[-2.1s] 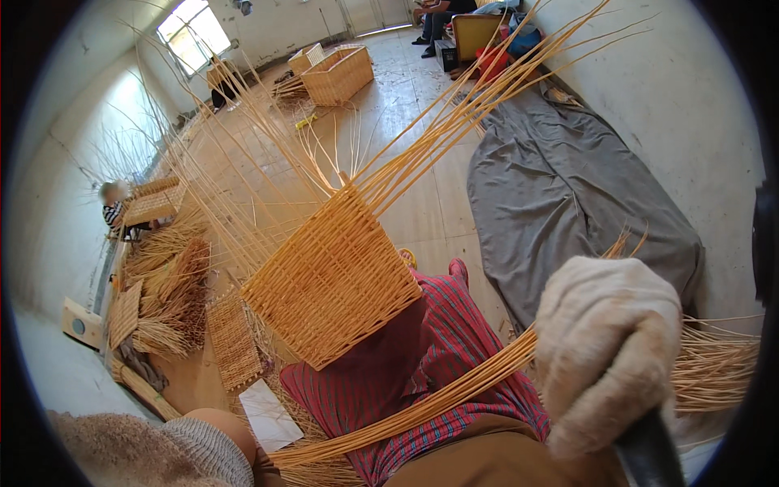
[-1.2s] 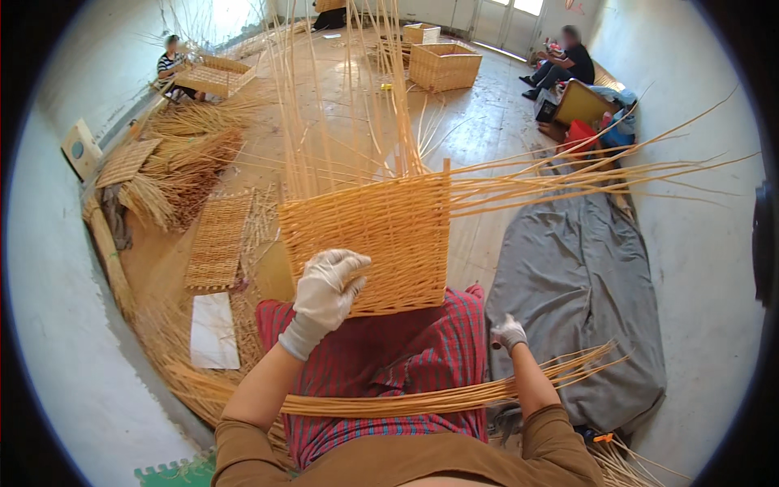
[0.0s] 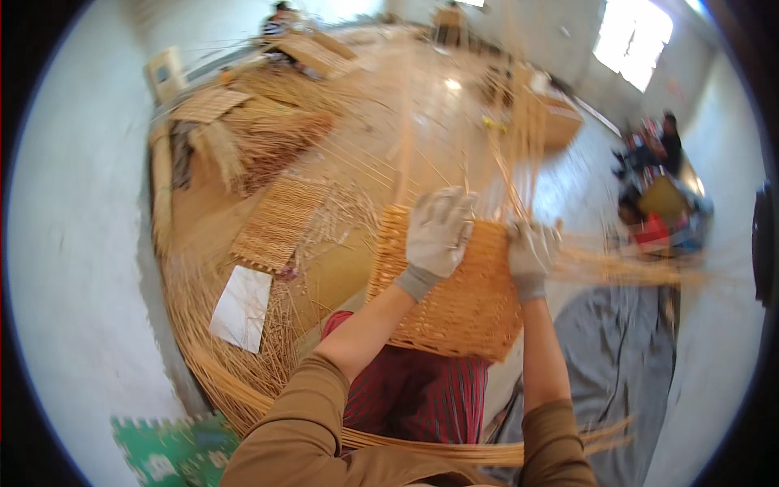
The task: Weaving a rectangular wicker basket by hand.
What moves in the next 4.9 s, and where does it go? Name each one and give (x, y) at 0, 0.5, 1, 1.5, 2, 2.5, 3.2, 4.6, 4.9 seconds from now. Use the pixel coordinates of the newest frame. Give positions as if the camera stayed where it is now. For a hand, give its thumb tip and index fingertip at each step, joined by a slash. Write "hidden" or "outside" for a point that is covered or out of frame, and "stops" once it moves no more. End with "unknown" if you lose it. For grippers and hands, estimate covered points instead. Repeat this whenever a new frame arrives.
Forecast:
rectangular wicker basket: (448, 282) (483, 341) (450, 363) (471, 360) (471, 424) (508, 415) (451, 302) (453, 298) (457, 281)
left hand: (458, 214)/(459, 188) (457, 218)/(456, 217) outside (303, 302)/(335, 250) outside/(549, 486) (314, 379)/(377, 322) (353, 200)/(367, 189) (383, 239)/(389, 229) (400, 285)/(384, 259)
right hand: (511, 227)/(517, 224) (618, 258)/(615, 269) (576, 474)/(599, 431) (640, 372)/(630, 360) (597, 452)/(598, 413) (590, 474)/(591, 460) (534, 269)/(523, 279) (545, 259)/(542, 264) (543, 246)/(542, 253)

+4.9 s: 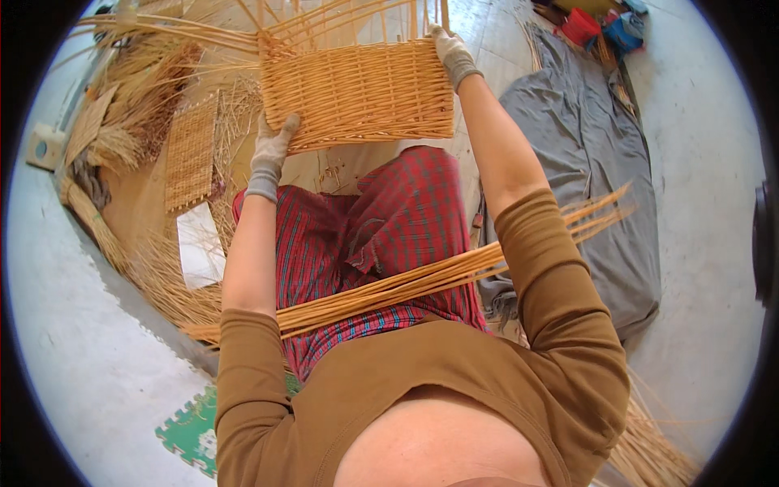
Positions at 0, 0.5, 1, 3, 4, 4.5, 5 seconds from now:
rectangular wicker basket: (355, 88) (360, 114) (364, 105) (360, 106) (357, 111) (362, 102) (355, 111)
single willow rod: hidden hidden hidden (563, 126) (457, 55) (519, 78) (535, 85)
left hand: (296, 117)/(276, 107) (306, 171)/(274, 155) (313, 44)/(293, 32) (390, 163)/(391, 163) (423, 106)/(424, 113) (428, 97)/(417, 68) (429, 130)/(434, 86)
right hand: (433, 22)/(440, 33) (444, 71)/(446, 76) (369, 95)/(370, 90) (522, 122)/(514, 117) (469, 47)/(471, 45) (482, 84)/(480, 84) (514, 94)/(495, 91)

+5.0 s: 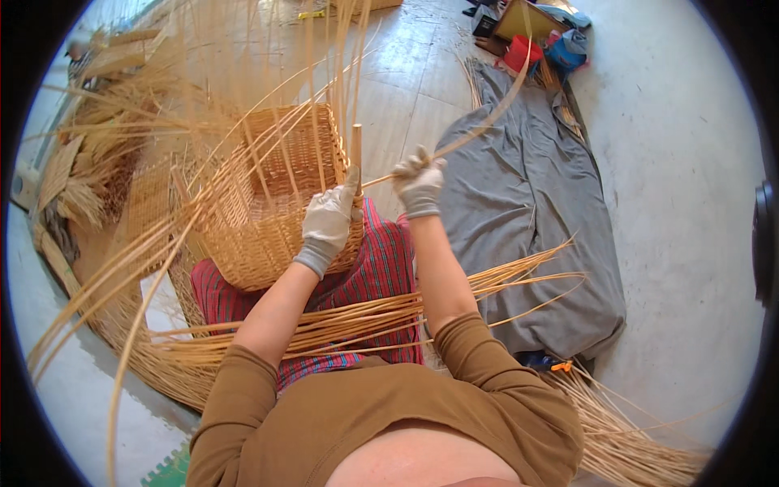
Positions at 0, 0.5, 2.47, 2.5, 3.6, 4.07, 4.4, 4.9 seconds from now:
single willow rod: (456, 145) (221, 256) hidden hidden hidden hidden hidden hidden
single willow rod: hidden hidden (399, 196) (405, 196) (470, 168) (305, 91) (461, 153) (421, 183)
left hand: (352, 208)/(351, 165) (330, 188)/(311, 173) (245, 265)/(252, 261) (243, 260)/(249, 260) (304, 197)/(301, 184) (315, 186)/(318, 202) (326, 195)/(320, 205) (217, 293)/(208, 277)
right hand: (437, 155)/(416, 157) (352, 164)/(347, 154) (436, 213)/(424, 201) (451, 205)/(438, 194) (428, 179)/(433, 177) (304, 87)/(311, 75) (418, 164)/(399, 164) (315, 321)/(309, 311)

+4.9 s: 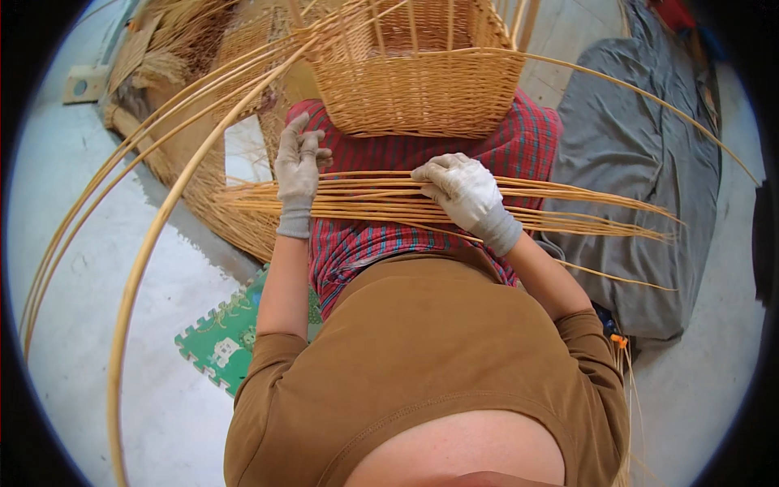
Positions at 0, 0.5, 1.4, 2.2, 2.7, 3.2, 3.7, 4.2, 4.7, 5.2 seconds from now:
bundle of willow rods: (408, 198) (410, 202) (445, 206) (445, 206) (445, 206) (445, 206) (445, 206) (445, 206) (445, 206) (365, 204)
single willow rod: hidden (423, 162) (518, 106) (614, 102) (626, 96) outside (611, 42) outside (614, 80) (614, 80)
left hand: (314, 136)/(307, 118) (342, 164)/(344, 150) (377, 115)/(381, 111) (394, 77)/(380, 47) (445, 62)/(440, 61) (438, 43)/(435, 59) (442, 12)/(425, 7) (494, 42)/(490, 54) (393, 88)/(402, 83) (275, 199)/(273, 206)
right hand: (425, 186)/(422, 173) (463, 187)/(459, 167) (524, 109)/(528, 101) (550, 77)/(551, 81) (535, 69)/(540, 72) outside (555, 56)/(547, 60) outside (487, 140)/(486, 133) (378, 188)/(373, 181)

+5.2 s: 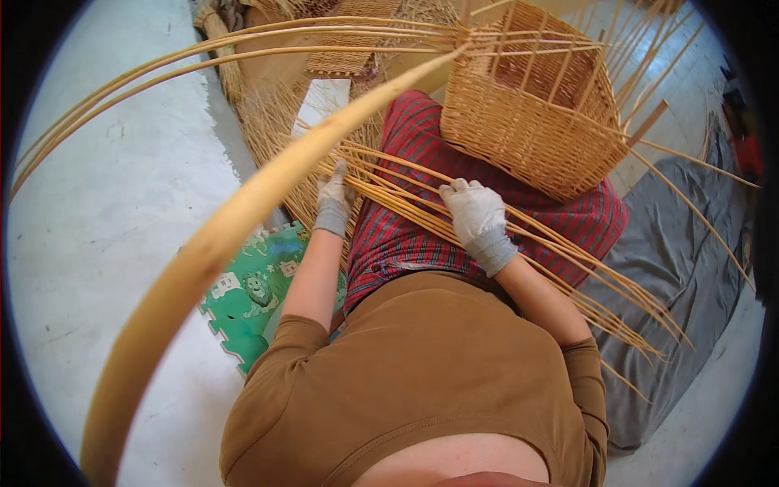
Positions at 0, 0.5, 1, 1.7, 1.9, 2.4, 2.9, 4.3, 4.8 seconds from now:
bundle of willow rods: (426, 209) (445, 223) (552, 224) (552, 224) (552, 224) (552, 224) (552, 224) (552, 224) (439, 216)
single willow rod: (487, 197) (518, 181) (657, 190) (660, 191) (654, 200) (590, 62) (694, 175) (678, 167) (678, 167)
left hand: (340, 164)/(332, 171) (388, 187)/(378, 189) (472, 143)/(478, 143) (471, 102)/(478, 65) (471, 97)/(476, 57) (530, 98)/(525, 104) (540, 99)/(523, 103) (541, 101)/(541, 77) (354, 154)/(333, 157)
right hand: (453, 201)/(449, 193) (540, 209)/(544, 205) (633, 221)/(651, 202) (606, 151)/(611, 158) (584, 142)/(588, 151) (568, 68)/(578, 59) (628, 159)/(613, 144) (630, 185)/(625, 176) (470, 226)/(477, 222)

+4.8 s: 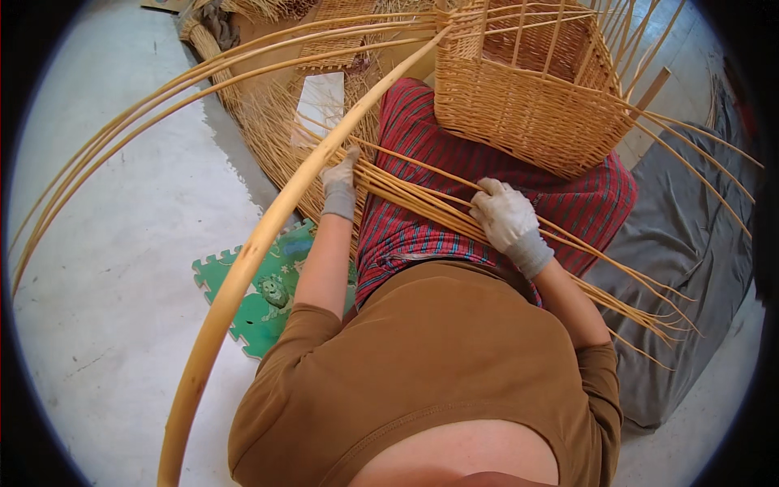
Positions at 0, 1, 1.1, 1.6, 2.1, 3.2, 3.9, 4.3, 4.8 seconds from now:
bundle of willow rods: (438, 207) (447, 225) (446, 225) (436, 212) (453, 205) (499, 225) (468, 212) (508, 218) (508, 218)
single willow rod: hidden hidden hidden hidden hidden (686, 206) (563, 183) hidden hidden
single willow rod: hidden hidden hidden hidden hidden hidden hidden (545, 207) (661, 160)
left hand: (353, 149)/(334, 153) (384, 184)/(385, 173) (382, 184)/(383, 173) (385, 184)/(385, 174) (392, 157)/(398, 179) (438, 123)/(446, 121) (354, 159)/(347, 145) (488, 217)/(511, 181) (428, 134)/(432, 131)
right hand: (474, 212)/(480, 207) (543, 215)/(550, 202) (527, 218)/(532, 200) (453, 235)/(444, 230) (480, 231)/(480, 226) (567, 173)/(572, 168) (515, 205)/(519, 195) (521, 207)/(524, 198) (605, 180)/(623, 158)

